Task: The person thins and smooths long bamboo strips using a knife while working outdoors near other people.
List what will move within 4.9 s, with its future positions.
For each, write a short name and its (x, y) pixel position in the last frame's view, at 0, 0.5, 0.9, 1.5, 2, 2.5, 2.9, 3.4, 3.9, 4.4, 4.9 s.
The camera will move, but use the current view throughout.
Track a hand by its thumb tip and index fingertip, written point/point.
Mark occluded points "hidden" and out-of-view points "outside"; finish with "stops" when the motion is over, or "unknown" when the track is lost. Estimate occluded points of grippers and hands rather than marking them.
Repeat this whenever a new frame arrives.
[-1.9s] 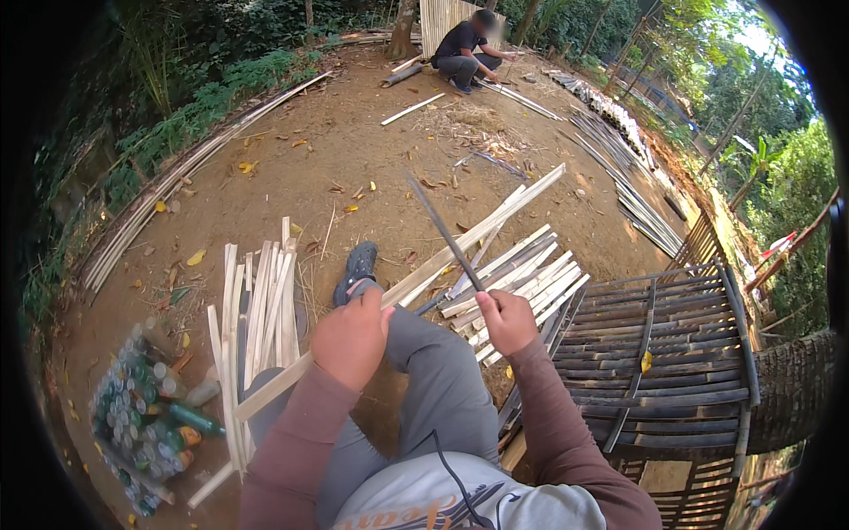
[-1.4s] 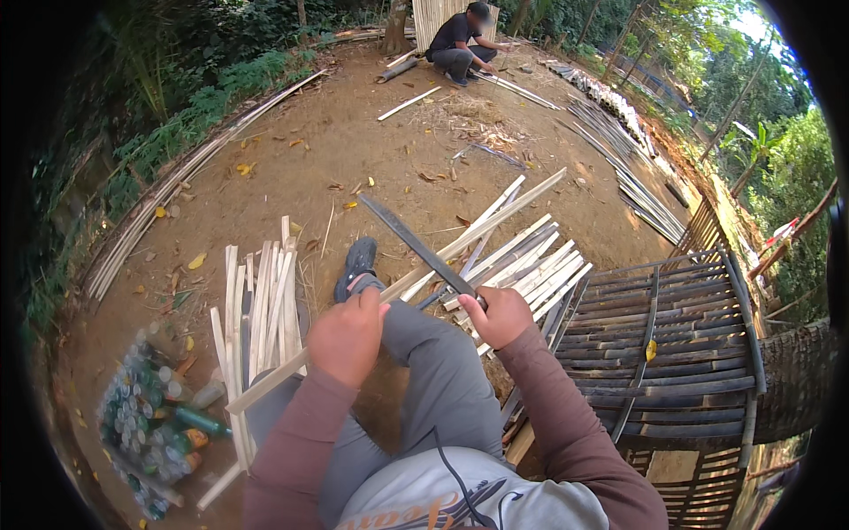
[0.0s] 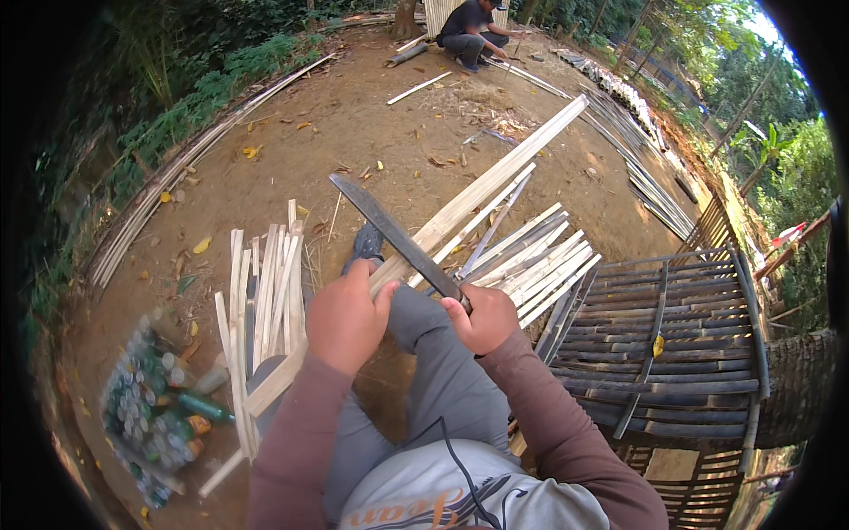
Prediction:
machete with dark blade: (402, 244) (410, 236) (437, 216) (558, 198) (559, 99) (442, 141) (475, 183) (469, 228) (449, 239) (532, 260) (528, 262)
long pale bamboo strip: (418, 248) (421, 254) (415, 262) (436, 223) (479, 136) (400, 175) (340, 232) (350, 257) (374, 279) (364, 250) (373, 263)
left hand: (394, 284)/(372, 276) (398, 288)/(377, 280) (396, 292)/(376, 284) (400, 270)/(381, 261) (470, 225)/(450, 194) (395, 153)/(391, 142) (358, 230)/(350, 215) (388, 251)/(382, 243) (412, 270)/(408, 262) (346, 249)/(340, 239) (380, 261)/(374, 250)
right hand: (446, 296)/(465, 303) (444, 290)/(462, 300) (467, 267)/(485, 280) (522, 231)/(522, 252) (474, 191)/(495, 198) (471, 248)/(481, 242) (495, 256)/(502, 252) (470, 288)/(463, 306) (453, 290)/(450, 306) (510, 265)/(501, 281) (497, 250)/(489, 256)

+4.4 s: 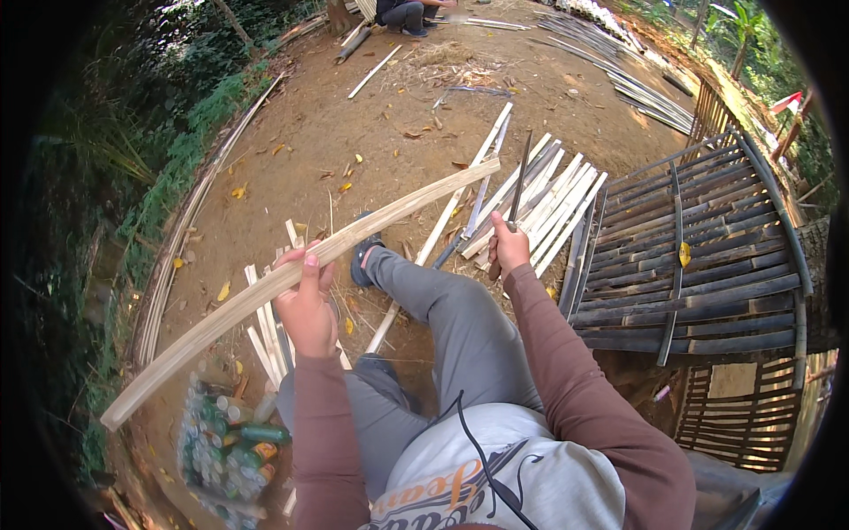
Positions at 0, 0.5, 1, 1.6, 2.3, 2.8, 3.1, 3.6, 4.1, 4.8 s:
machete with dark blade: (516, 201) (506, 206) (516, 199) (516, 213) (393, 242) (482, 168) (481, 168) (458, 191) (561, 201) (339, 273)
long pale bamboo strip: (325, 252) (345, 259) (400, 275) (399, 299) (374, 290) (364, 283) (375, 299) (381, 303) (368, 299) (351, 253)
left hand: (307, 258)/(301, 250) (344, 256)/(338, 247) (428, 330)/(424, 310) (381, 338)/(369, 344) (358, 321)/(346, 333) (342, 320)/(330, 332) (352, 338)/(338, 349) (351, 346)/(339, 358) (333, 355)/(320, 365) (331, 297)/(325, 312)
right hand: (494, 213)/(492, 231) (468, 205)/(464, 212) (470, 212)/(473, 221) (476, 233)/(486, 243) (438, 273)/(466, 270) (491, 207)/(506, 228) (493, 212)/(510, 232) (483, 235)/(500, 246) (566, 209)/(547, 233) (394, 303)/(419, 291)

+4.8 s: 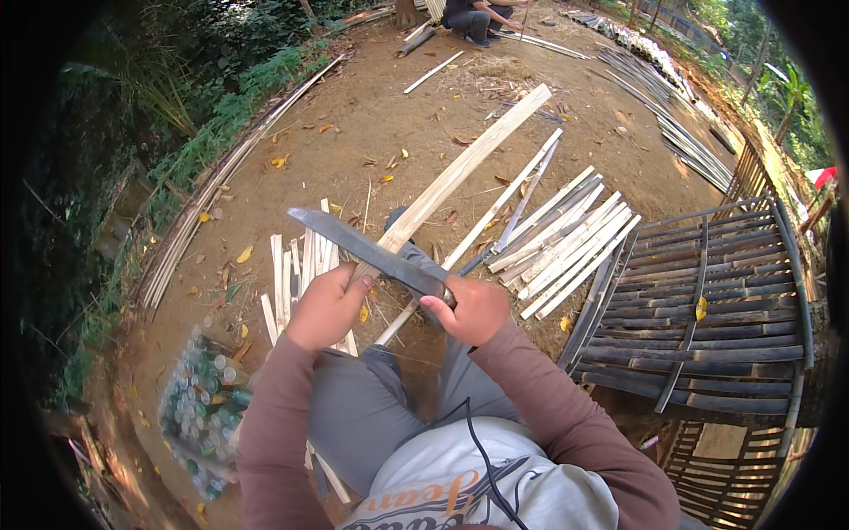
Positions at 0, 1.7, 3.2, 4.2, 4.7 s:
machete with dark blade: (378, 258) (567, 321) (535, 361) (560, 308) (563, 301)
long pale bamboo strip: (391, 242) (289, 322) (312, 301) stops
left hand: (366, 280)/(356, 293) (285, 347)/(288, 353) (287, 284)/(291, 279) (312, 320)/(311, 314) (317, 318)/(317, 312)
right hand: (426, 299)/(451, 292) (572, 325)/(576, 349) (526, 369)/(527, 380) (539, 320)/(543, 328) (538, 315)/(544, 320)

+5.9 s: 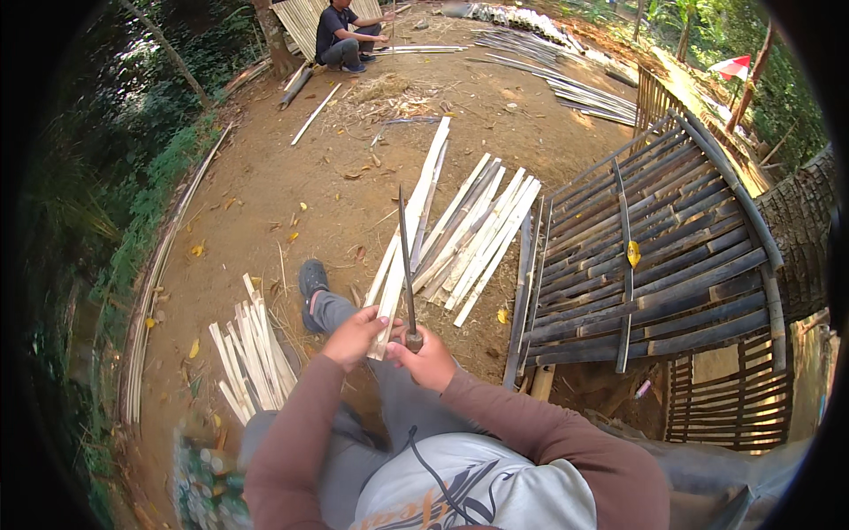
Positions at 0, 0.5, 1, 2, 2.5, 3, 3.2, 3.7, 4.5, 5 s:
machete with dark blade: (407, 276) (352, 254) (443, 192) (356, 210) (268, 150) (285, 242) (289, 273) (278, 231) (360, 266) (346, 261)
long pale bamboo strip: (409, 238) (323, 242) (313, 216) (353, 174) (200, 159) (197, 328) (220, 363) (260, 411) (269, 389) (284, 425)
left hand: (384, 317)/(392, 315) (295, 352)/(301, 342) (289, 364)/(296, 354) (308, 379)/(294, 357) (334, 383)/(322, 380) (203, 376)/(181, 361) (229, 383)/(216, 374) (295, 400)/(290, 404) (288, 366)/(289, 366) (283, 414)/(289, 413)
right hand: (390, 344)/(397, 336) (375, 294)/(395, 302) (423, 210)/(429, 227) (320, 258)/(339, 254) (297, 239)/(308, 235) (342, 263)/(343, 259) (344, 285)/(339, 278) (319, 259)/(333, 264) (377, 269)/(385, 299) (364, 267)/(370, 296)

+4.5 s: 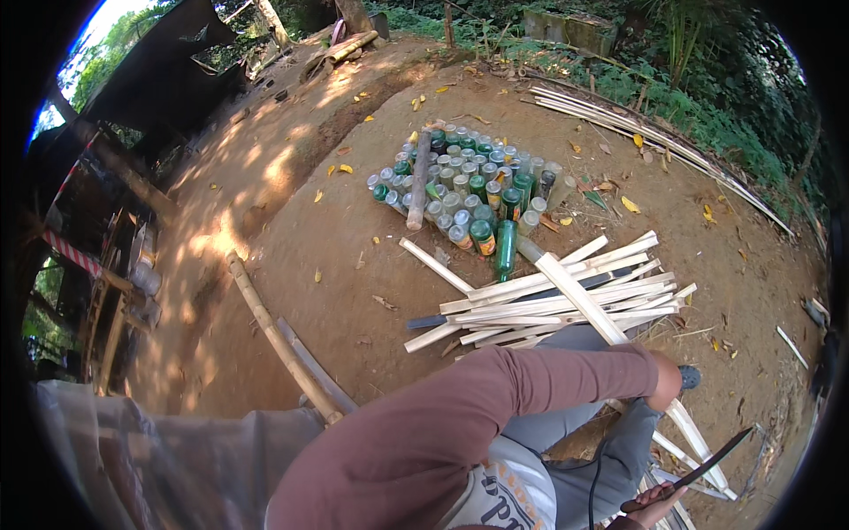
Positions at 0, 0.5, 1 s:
long pale bamboo strip: (639, 364) (616, 393) (616, 422)
left hand: (660, 405)/(654, 395) (632, 406)/(623, 399) (640, 437)/(627, 438)

